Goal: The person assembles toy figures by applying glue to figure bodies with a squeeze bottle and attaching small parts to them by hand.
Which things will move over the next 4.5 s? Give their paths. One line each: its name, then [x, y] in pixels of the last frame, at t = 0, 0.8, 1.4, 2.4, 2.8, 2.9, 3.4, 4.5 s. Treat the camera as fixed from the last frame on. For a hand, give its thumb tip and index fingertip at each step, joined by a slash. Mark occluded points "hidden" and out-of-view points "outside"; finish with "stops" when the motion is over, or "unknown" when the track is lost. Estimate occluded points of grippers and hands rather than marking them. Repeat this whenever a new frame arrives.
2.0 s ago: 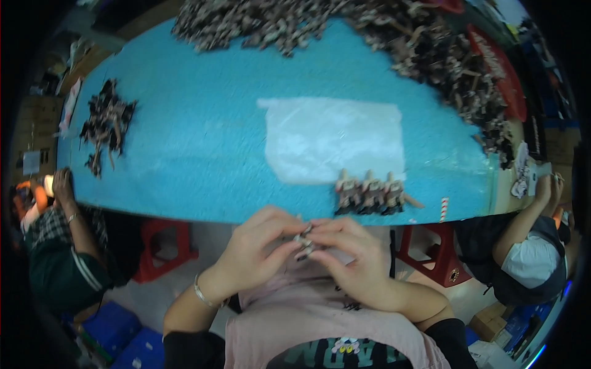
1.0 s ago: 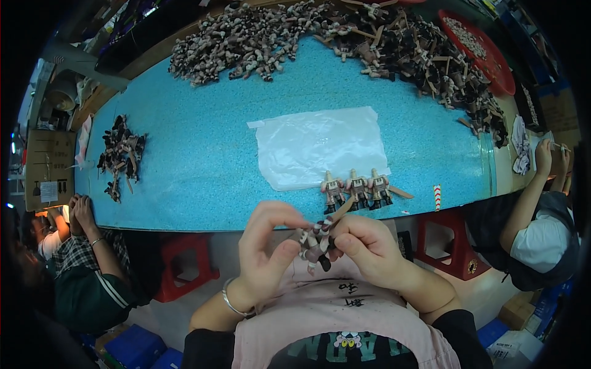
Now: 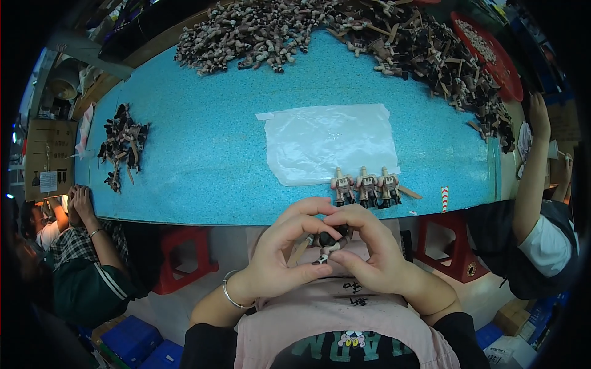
toy figure with black boots and tan sword: [328, 243] [277, 212] [256, 197] hidden hidden hidden hidden hidden
toy figure body with black boots and tan sword: [343, 188] [343, 188] [343, 188] [343, 188] [342, 195] [333, 194] [306, 202] [304, 227]
small toy jacket piece with arms: hidden hidden [304, 55] [380, 120] [388, 112] [376, 109] [345, 129] [314, 234]
left hand: [331, 272]/[335, 236] [288, 236]/[281, 210] [269, 214]/[260, 191] [338, 224]/[343, 181] [332, 216]/[342, 182] [328, 215]/[336, 180] [309, 224]/[304, 187] [313, 246]/[309, 206]
right hand: [333, 258]/[326, 221] [349, 71]/[338, 61] [307, 55]/[303, 43] [380, 126]/[371, 113] [384, 113]/[377, 103] [369, 122]/[364, 111] [345, 133]/[345, 125] [328, 240]/[311, 223]

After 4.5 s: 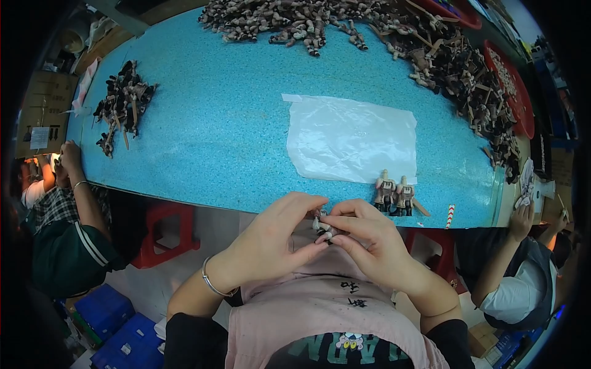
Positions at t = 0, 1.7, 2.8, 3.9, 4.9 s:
toy figure body with black boots and tan sword: [320, 224] [329, 242] [327, 231] hidden hidden
toy figure body with black boots and tan sword: [384, 192] [384, 192] [384, 192] [384, 192] [324, 198]
small toy jacket piece with arms: [354, 35] [354, 35] [354, 35] [360, 41] [390, 150]
left hand: [322, 244]/[324, 202] [323, 239]/[323, 231] [333, 262]/[338, 226] [226, 149]/[223, 122] [317, 219]/[320, 177]
right hand: [338, 239]/[324, 219] [339, 239]/[341, 256] [334, 241]/[331, 210] [361, 46]/[365, 36] [390, 149]/[379, 143]

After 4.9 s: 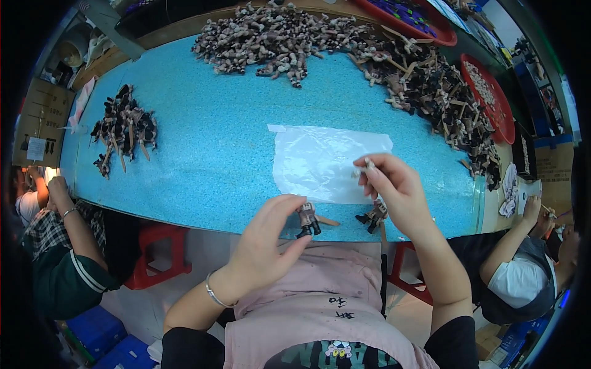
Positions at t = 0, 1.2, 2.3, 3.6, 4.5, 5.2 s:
toy figure body with black boots and tan sword: [307, 219] [304, 231] [313, 240] [305, 238] [221, 203] hidden
small toy jacket piece with arms: [367, 173] [306, 230] [302, 235] [301, 248] [219, 207] hidden
small toy jacket piece with arms: hidden hidden hidden hidden [310, 60] [374, 136]
left hand: [302, 239]/[303, 200] [306, 249]/[302, 217] [289, 242]/[287, 235] [320, 266]/[315, 230] [243, 215]/[234, 194] [139, 106]/[133, 91]
right hand: [367, 171]/[357, 167] [315, 244]/[307, 226] [332, 227]/[323, 241] [317, 250]/[310, 218] [300, 57]/[317, 62] [364, 135]/[364, 127]

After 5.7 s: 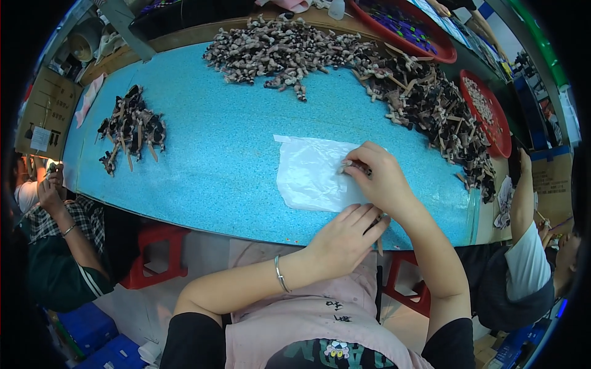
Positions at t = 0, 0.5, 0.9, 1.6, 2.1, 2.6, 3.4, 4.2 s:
toy figure body with black boots and tan sword: [379, 224] [329, 231] [313, 239] [316, 241] [322, 238] [323, 251] [328, 239] [213, 143]
small toy jacket piece with arms: [354, 166] [375, 196] [331, 234] [321, 240] [320, 234] [316, 247] [323, 246] [216, 151]
left hand: [368, 247]/[387, 216] [330, 253]/[336, 216] [318, 257]/[319, 220] [316, 253]/[319, 226] [308, 236]/[312, 223] [306, 238]/[310, 226] [324, 263]/[330, 227] [222, 161]/[216, 140]
right hand: [351, 170]/[351, 162] [381, 183]/[361, 185] [342, 238]/[333, 227] [326, 249]/[323, 234] [334, 240]/[335, 221] [339, 250]/[332, 262] [327, 257]/[337, 220] [273, 86]/[266, 55]

